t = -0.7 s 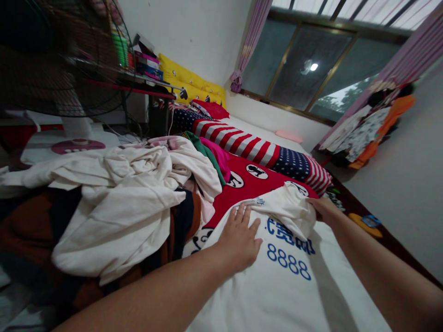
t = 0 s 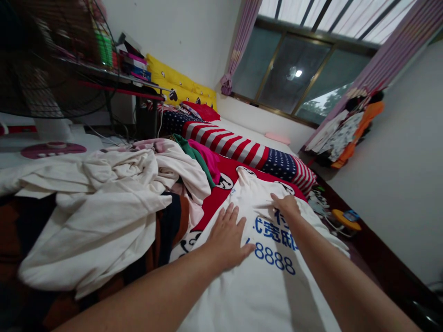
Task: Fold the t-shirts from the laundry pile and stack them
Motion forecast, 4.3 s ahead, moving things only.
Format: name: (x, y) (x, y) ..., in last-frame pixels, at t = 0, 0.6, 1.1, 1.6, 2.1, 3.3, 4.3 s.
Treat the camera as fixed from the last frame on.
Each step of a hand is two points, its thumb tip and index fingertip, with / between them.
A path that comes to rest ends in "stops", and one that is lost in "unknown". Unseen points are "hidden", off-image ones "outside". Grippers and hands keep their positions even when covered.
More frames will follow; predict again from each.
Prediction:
white t-shirt with dark blue lettering: (260, 258) (262, 260) (260, 288) (277, 262) (269, 267) (264, 246) (273, 300)
left hand: (257, 246)/(246, 217) (254, 244)/(251, 223) outside/(209, 329) outside (267, 254)/(267, 230) (263, 256)/(257, 231) (251, 272)/(250, 248)
right hand: (271, 195)/(282, 197) (272, 198)/(289, 197) (261, 212)/(264, 205) (286, 197)/(280, 194) (290, 201)/(291, 207) unknown

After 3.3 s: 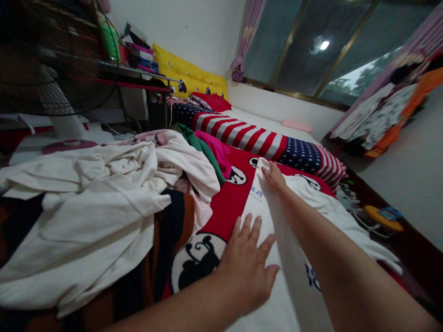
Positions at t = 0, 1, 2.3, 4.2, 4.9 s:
white t-shirt with dark blue lettering: (285, 254) (297, 320) outside (287, 262) (273, 257)
left hand: (285, 267)/(276, 234) (269, 285)/(267, 254) outside outside outside

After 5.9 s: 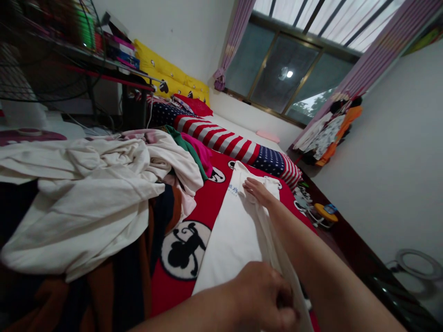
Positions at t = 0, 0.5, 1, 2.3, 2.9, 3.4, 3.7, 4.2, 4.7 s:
white t-shirt with dark blue lettering: (242, 240) (257, 291) (263, 276) (265, 294) outside outside outside outside outside
left hand: (291, 320)/(289, 320) (271, 259)/(275, 256) (273, 223)/(263, 203) outside outside outside outside unknown

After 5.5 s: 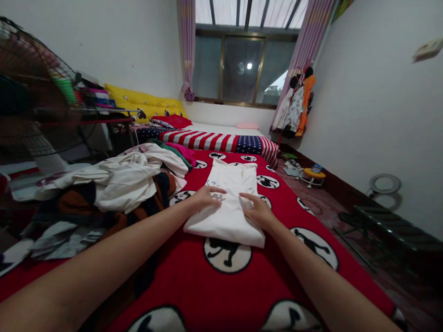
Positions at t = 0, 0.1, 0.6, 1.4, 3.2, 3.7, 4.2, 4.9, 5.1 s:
white t-shirt with dark blue lettering: (230, 201) (231, 201) (231, 180) (233, 188) hidden (229, 180) (243, 199) (240, 199) (237, 206)
left hand: (223, 206)/(227, 195) (221, 206)/(226, 197) (226, 158)/(226, 148) (227, 181)/(223, 174) unknown
right hand: (247, 213)/(239, 197) (248, 213)/(240, 197) (246, 166)/(250, 156) (243, 181)/(246, 175) unknown

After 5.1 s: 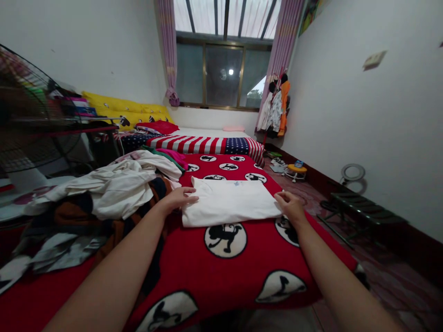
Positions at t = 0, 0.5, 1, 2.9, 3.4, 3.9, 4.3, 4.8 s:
white t-shirt with dark blue lettering: (230, 201) (231, 200) (231, 200) hidden hidden (238, 161) stops
left hand: (200, 197)/(197, 190) (201, 195)/(203, 183) (201, 197)/(202, 189) (197, 175)/(196, 173) (196, 178)/(199, 178) stops

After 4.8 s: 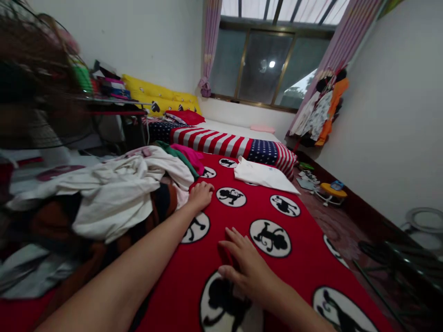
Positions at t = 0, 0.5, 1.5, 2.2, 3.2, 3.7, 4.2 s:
white t-shirt with teal print: (111, 201) (111, 201) (142, 155) (205, 208) (279, 220) (283, 235) (246, 234)
left hand: (210, 193)/(212, 191) (211, 232)/(213, 214) (160, 109)/(155, 106) (195, 219)/(198, 195) (239, 260)/(237, 215) (233, 228)/(231, 230) (208, 206)/(207, 202)
right hand: (219, 270)/(219, 244) (244, 249)/(239, 246) (247, 242)/(243, 241) (279, 226)/(289, 216) unknown

